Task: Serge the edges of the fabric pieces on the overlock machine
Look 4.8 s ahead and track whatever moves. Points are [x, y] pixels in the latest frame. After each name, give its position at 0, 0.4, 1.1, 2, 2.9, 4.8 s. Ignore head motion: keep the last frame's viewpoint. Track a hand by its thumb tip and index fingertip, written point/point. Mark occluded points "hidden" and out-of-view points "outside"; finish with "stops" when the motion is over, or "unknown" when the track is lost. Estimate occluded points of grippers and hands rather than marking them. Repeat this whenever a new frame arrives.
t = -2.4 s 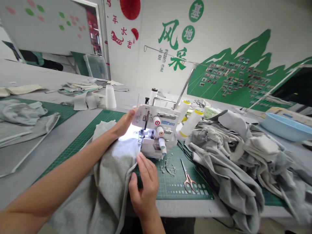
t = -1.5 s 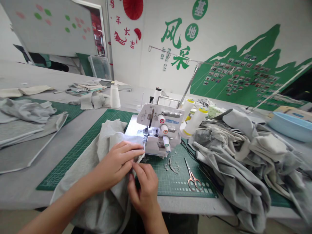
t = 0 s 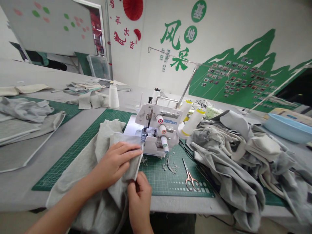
left hand: [127, 159]/[144, 153] [127, 159]/[143, 152] [128, 158]/[143, 152] [134, 163]/[145, 153] [139, 161]/[144, 147] [136, 172]/[144, 156]
right hand: [133, 182]/[129, 188] [132, 184]/[128, 187] [134, 184]/[130, 188] [130, 180]/[128, 185] [137, 175]/[135, 172] [138, 200]/[133, 195]

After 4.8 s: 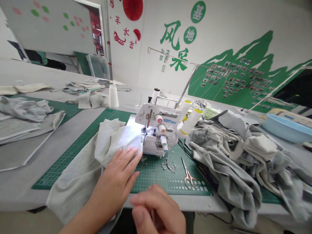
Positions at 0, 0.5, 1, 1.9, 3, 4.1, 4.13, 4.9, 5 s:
left hand: [136, 171]/[144, 155] [138, 167]/[144, 151] [132, 159]/[144, 149] [135, 155]/[144, 147] [140, 166]/[145, 151] [139, 179]/[142, 154] [139, 179]/[142, 154] [140, 173]/[143, 152] [141, 171]/[143, 151]

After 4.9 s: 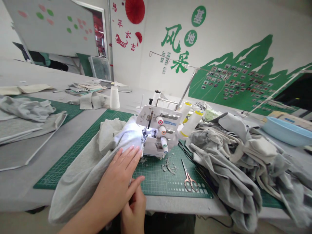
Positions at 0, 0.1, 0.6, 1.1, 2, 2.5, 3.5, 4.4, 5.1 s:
light gray fabric piece: [97, 162] [97, 162] [101, 160] [102, 158] [103, 156] [103, 155] [106, 153] [106, 151] [107, 149]
left hand: [141, 173]/[144, 153] [141, 172]/[144, 152] [138, 182]/[141, 157] [142, 175]/[144, 154] [140, 180]/[144, 155] [139, 173]/[144, 154] [137, 181]/[143, 158] [138, 169]/[143, 152] [132, 175]/[140, 157]
right hand: [123, 190]/[120, 187] [123, 188]/[120, 186] [127, 186]/[127, 190] [126, 183]/[123, 184] [133, 177]/[125, 176] [129, 178]/[126, 185] [130, 178]/[126, 182] [132, 176]/[124, 186] [133, 172]/[128, 180]

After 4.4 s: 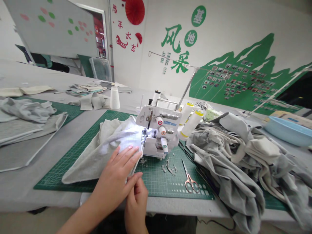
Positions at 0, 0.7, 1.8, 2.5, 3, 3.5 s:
light gray fabric piece: [105, 152] [106, 150] [108, 147] stops
left hand: [137, 170]/[143, 153] [132, 176]/[139, 158] [128, 170]/[139, 157] [130, 166]/[141, 156] stops
right hand: [131, 177]/[123, 187] [132, 173]/[128, 182] [136, 167]/[131, 169] [135, 171]/[131, 169] stops

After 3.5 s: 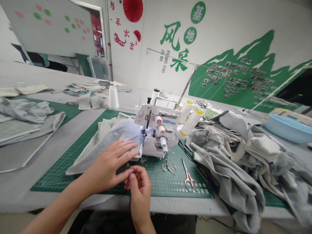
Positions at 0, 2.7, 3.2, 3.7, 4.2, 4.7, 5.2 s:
light gray fabric piece: [106, 144] [112, 141] [112, 141] [111, 140] [105, 146] [108, 145] [109, 146]
left hand: [130, 166]/[140, 153] [136, 161]/[141, 145] [136, 161]/[141, 143] [134, 157]/[139, 142] [135, 125]/[134, 127] [150, 98]/[154, 112] [150, 100]/[150, 108]

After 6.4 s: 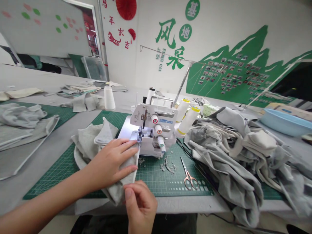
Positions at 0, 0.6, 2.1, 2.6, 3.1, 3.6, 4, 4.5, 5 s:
light gray fabric piece: [105, 159] [105, 160] [103, 160] [87, 173] [86, 176] [87, 176] [86, 177] [87, 175] [86, 174]
left hand: [134, 165]/[140, 151] [131, 166]/[141, 148] [129, 152]/[135, 147] [130, 158]/[139, 149] [131, 159]/[140, 149] [132, 159]/[139, 150] [132, 159]/[140, 149] [133, 158]/[139, 147] [131, 182]/[137, 160]
right hand: [129, 187]/[121, 193] [136, 174]/[139, 161] [131, 165]/[138, 150] [110, 201]/[104, 193] [119, 196]/[111, 208] [119, 196]/[112, 208] [120, 196]/[112, 209] [120, 196]/[111, 203] [113, 202]/[111, 203]

